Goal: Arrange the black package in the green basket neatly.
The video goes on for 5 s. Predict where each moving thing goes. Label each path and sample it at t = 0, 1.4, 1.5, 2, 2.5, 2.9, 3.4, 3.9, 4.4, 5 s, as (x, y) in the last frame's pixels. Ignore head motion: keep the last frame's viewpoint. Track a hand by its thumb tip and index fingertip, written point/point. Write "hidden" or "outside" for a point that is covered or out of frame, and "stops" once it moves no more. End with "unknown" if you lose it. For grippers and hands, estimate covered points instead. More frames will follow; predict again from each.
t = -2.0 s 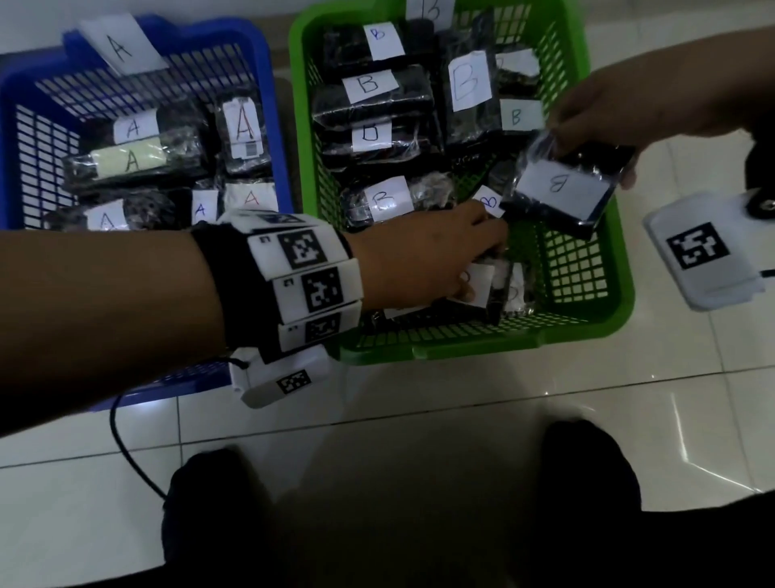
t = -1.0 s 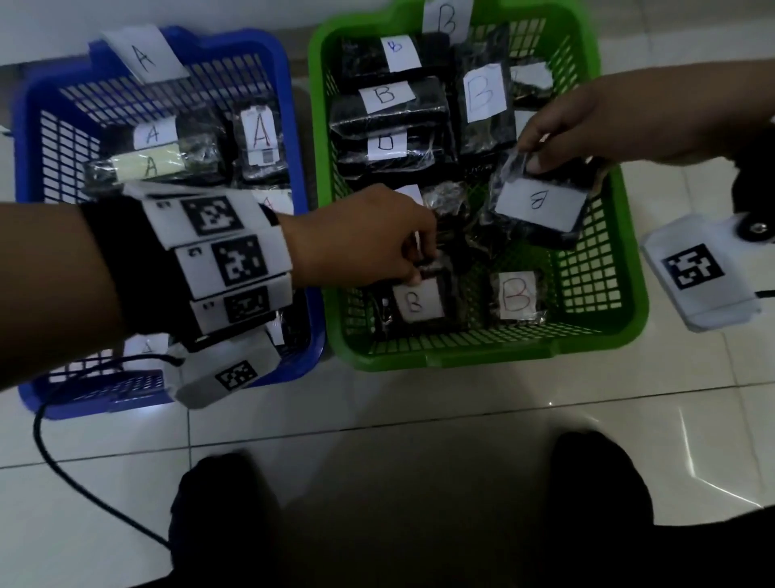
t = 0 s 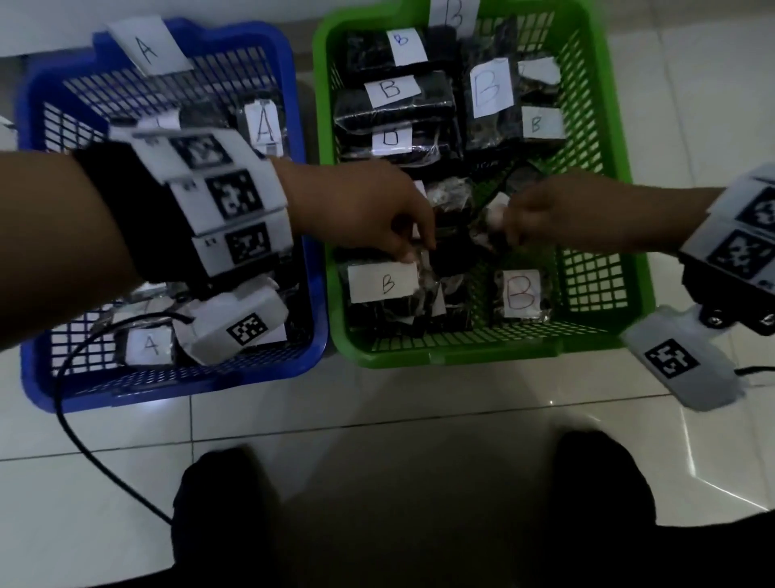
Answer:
small package with red B label: (522, 293) (522, 293) (522, 293) (487, 303) (418, 244) (454, 238) (505, 288) (509, 297) stops
long dark package with black B label: (394, 98) (540, 200) (572, 212) (553, 265) (523, 291) (540, 291) stops
shiny black package with bold B label: (394, 143) (394, 143) (394, 143) (394, 143) (394, 143) (394, 143) (425, 132) (414, 134) (447, 186) (549, 223)
black package with narrow blue B label: (499, 209) (499, 209) (499, 209) (499, 209) (499, 209) (499, 209) (499, 209) (508, 205) (539, 192) (628, 147)
left hand: (421, 261)/(437, 248) (491, 247)/(462, 172) (470, 263)/(453, 202) (488, 290)/(490, 264) (428, 225)/(445, 207) (440, 220)/(452, 194) (427, 155)/(409, 125) (409, 186)/(407, 102) (452, 235)/(447, 158) (546, 233)/(551, 162)
right hand: (484, 218)/(513, 251) (541, 198)/(525, 189) (562, 215)/(552, 199) (535, 259)/(547, 243) (519, 285)/(517, 272) (505, 258)/(500, 247) (502, 296)/(485, 275) (519, 230)/(497, 192) (558, 202)/(539, 189) (616, 159)/(627, 125)

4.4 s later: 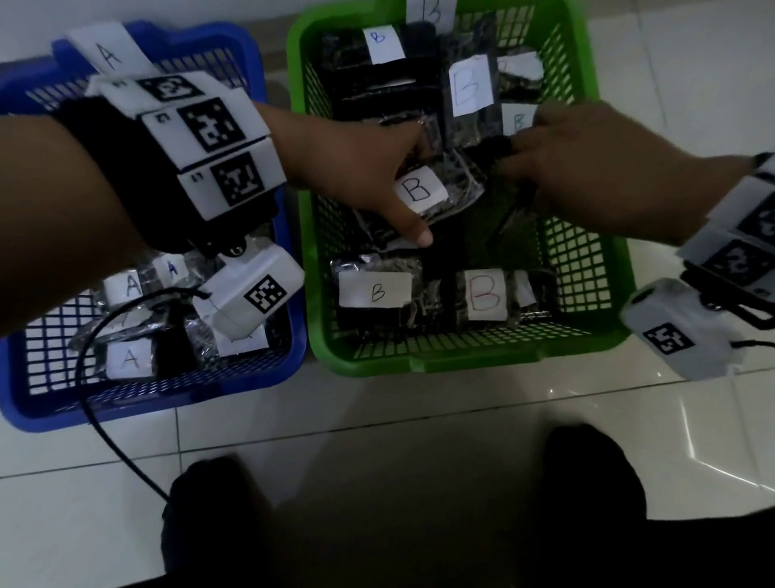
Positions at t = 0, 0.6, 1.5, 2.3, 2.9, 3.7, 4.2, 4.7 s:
shiny black package with bold B label: (421, 190) (529, 222) (507, 238) stops
black package with narrow blue B label: (515, 194) (587, 147) (588, 138) (516, 272) stops
black package with small blue B label: (381, 45) (381, 45) (381, 45) (377, 58) (482, 170) (482, 203) (475, 197) (503, 192)
left hand: (431, 239)/(426, 159) (529, 232)/(533, 159) (490, 247)/(517, 189) (353, 92)/(353, 30) (441, 197)/(450, 160) (436, 242)/(440, 199) (432, 240)/(444, 198) (431, 239)/(431, 212)
right hand: (540, 200)/(520, 187) (595, 155)/(604, 120) (593, 129)/(593, 103) (507, 239)/(516, 215) (509, 209)/(489, 148) (517, 227)/(483, 181) (527, 197)/(509, 183) (517, 213)/(518, 178)

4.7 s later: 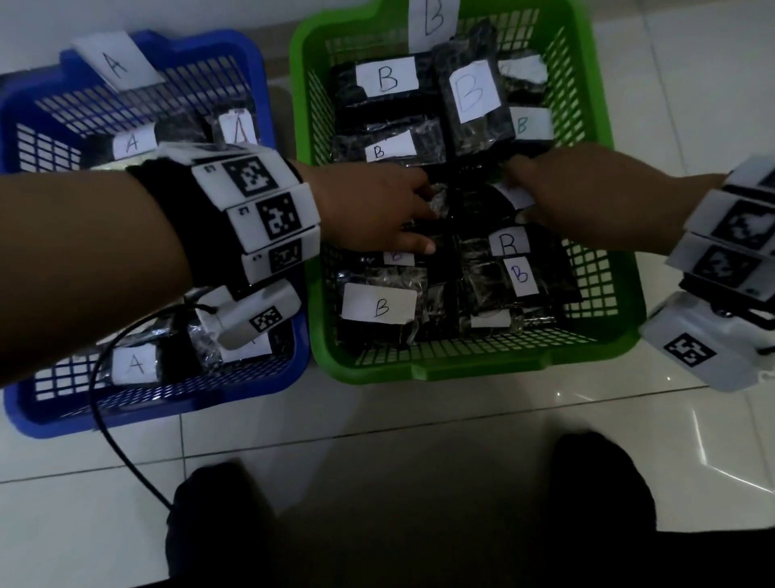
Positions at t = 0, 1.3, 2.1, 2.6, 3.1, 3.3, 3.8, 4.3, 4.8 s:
black package with narrow blue B label: (519, 276) (519, 276) (519, 276) (519, 276) (519, 276) (519, 276) (519, 274) (530, 271) (457, 166)
long package with large blue B label: (473, 91) (513, 105) (531, 110) stops
long black package with pale blue B label: hidden (470, 56) (471, 88) (473, 91) (481, 83) (470, 94) stops
left hand: (434, 244)/(433, 217) (498, 160)/(482, 93) (467, 172)/(486, 124) (463, 162)/(496, 119) (480, 130)/(486, 121) (451, 130)/(469, 128) (388, 173)/(376, 160) (376, 291)/(384, 249) (368, 269)/(379, 262)
right hand: (520, 217)/(522, 182) (514, 149)/(526, 98) (541, 162)/(575, 116) (573, 176)/(569, 139) (540, 198)/(524, 143) (544, 184)/(544, 133) (497, 284)/(480, 238) (515, 276)/(497, 253) (480, 166)/(458, 128)

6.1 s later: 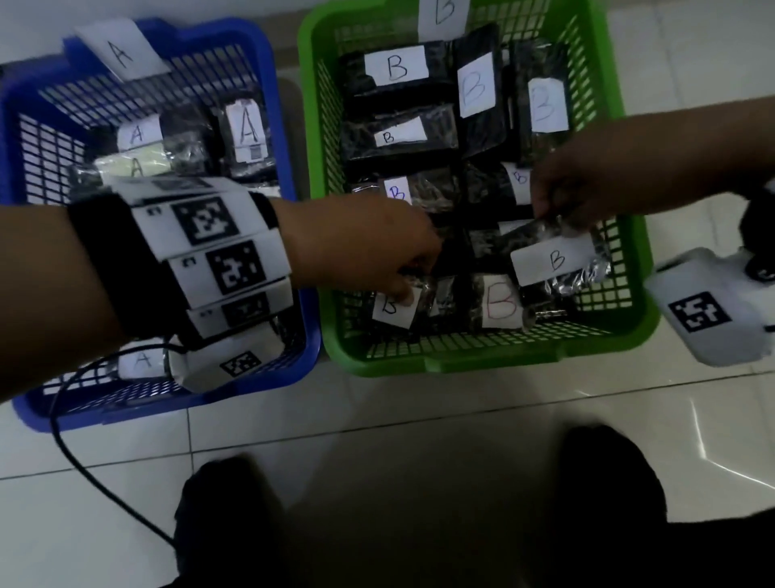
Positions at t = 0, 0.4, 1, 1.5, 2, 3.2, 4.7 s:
black package with wide white B label: (556, 261) (571, 262) (546, 263) (549, 271) (547, 284) stops
left hand: (414, 299)/(424, 270) (411, 284)/(428, 265) (385, 248)/(382, 235) (387, 263)/(392, 257) (404, 315)/(432, 263) (413, 264)/(438, 257) (419, 234)/(452, 202)
right hand: (559, 239)/(539, 227) (568, 238)/(546, 228) (554, 237)/(537, 231) (552, 237)/(530, 233) (489, 116)/(511, 99) (510, 137)/(504, 98) (493, 143)/(494, 101)

